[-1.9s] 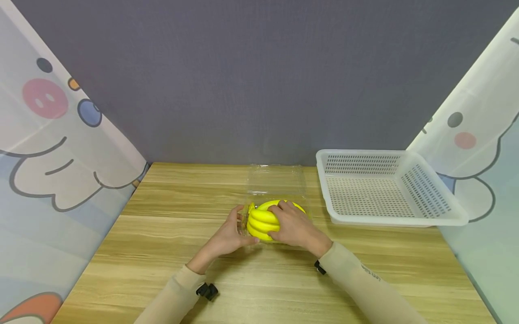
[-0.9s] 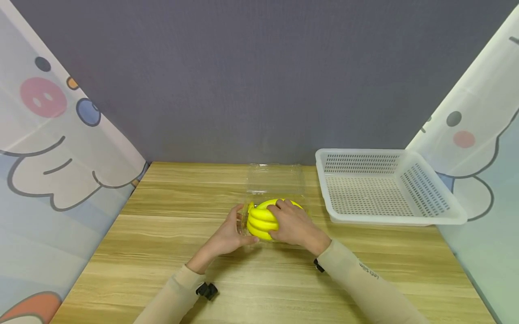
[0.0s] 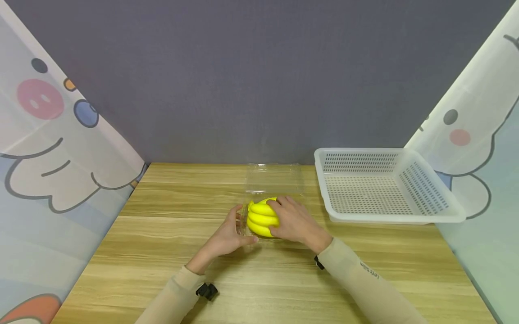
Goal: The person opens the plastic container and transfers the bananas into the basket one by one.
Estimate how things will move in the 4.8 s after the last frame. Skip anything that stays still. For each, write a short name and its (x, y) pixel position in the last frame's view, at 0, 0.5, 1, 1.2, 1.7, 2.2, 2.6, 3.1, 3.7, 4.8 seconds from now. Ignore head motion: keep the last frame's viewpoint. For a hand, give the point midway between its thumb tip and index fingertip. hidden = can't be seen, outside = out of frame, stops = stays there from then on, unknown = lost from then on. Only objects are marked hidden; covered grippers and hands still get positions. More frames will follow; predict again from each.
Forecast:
bunch of three yellow bananas: (271, 221) (272, 219) (272, 215) (271, 214) (274, 210) (278, 209) (280, 205) (284, 200) (293, 193) (308, 182)
right hand: (269, 218) (269, 215) (270, 213) (270, 212) (273, 207) (276, 205) (280, 202) (286, 196) (296, 188) (314, 179)

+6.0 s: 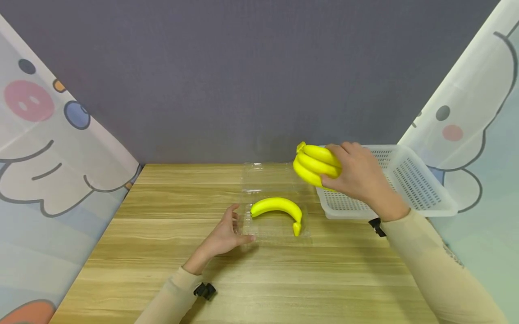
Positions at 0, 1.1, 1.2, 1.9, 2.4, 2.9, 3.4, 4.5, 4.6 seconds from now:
bunch of three yellow bananas: (322, 168) (344, 163) (346, 163) (360, 164) (370, 167) (377, 172) (384, 179) (390, 188) (391, 189)
right hand: (328, 162) (353, 157) (355, 156) (369, 157) (378, 159) (384, 164) (391, 172) (399, 183) (400, 184)

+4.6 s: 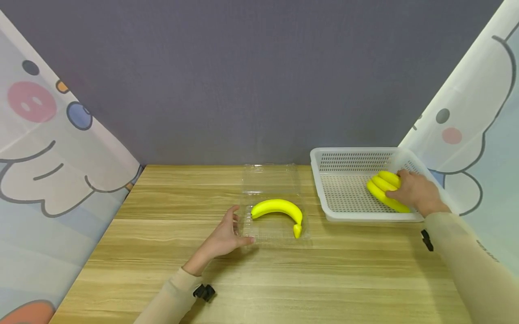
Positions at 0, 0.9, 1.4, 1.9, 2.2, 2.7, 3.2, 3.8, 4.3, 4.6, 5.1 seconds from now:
right hand: (400, 186) (404, 187) (397, 183) (385, 180) (378, 180) (360, 184) (347, 186) (329, 195) (317, 202) (310, 204) (294, 202)

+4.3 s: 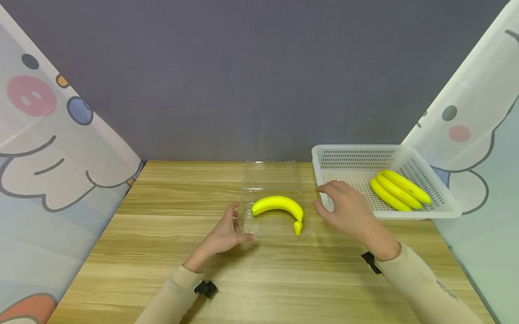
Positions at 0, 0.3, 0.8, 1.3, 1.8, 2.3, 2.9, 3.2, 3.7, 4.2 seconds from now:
single yellow banana: (280, 202) (280, 202) (280, 202) (280, 202) (280, 202) (280, 204) (276, 207) (275, 210) stops
right hand: (318, 199) (310, 201) (294, 200) (279, 201) (274, 205) (274, 204) (267, 210) (264, 214) (261, 218) (261, 218)

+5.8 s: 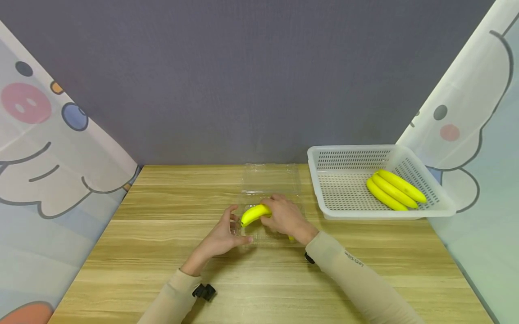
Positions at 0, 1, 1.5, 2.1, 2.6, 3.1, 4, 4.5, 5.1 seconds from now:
single yellow banana: (270, 210) (273, 201) (276, 196) (278, 192) (282, 185) (291, 178) (313, 169) (324, 166) (339, 164)
right hand: (260, 214) (263, 204) (265, 199) (268, 194) (272, 188) (283, 181) (307, 171) (320, 166) (336, 163)

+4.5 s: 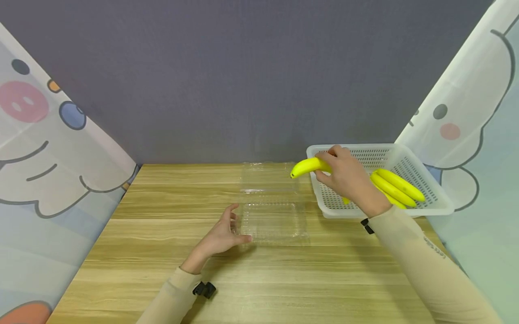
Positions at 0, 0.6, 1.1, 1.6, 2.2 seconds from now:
single yellow banana: (324, 165) (338, 163) (348, 162) (357, 164) (363, 170)
right hand: (319, 165) (335, 162) (346, 162) (357, 165) (364, 171)

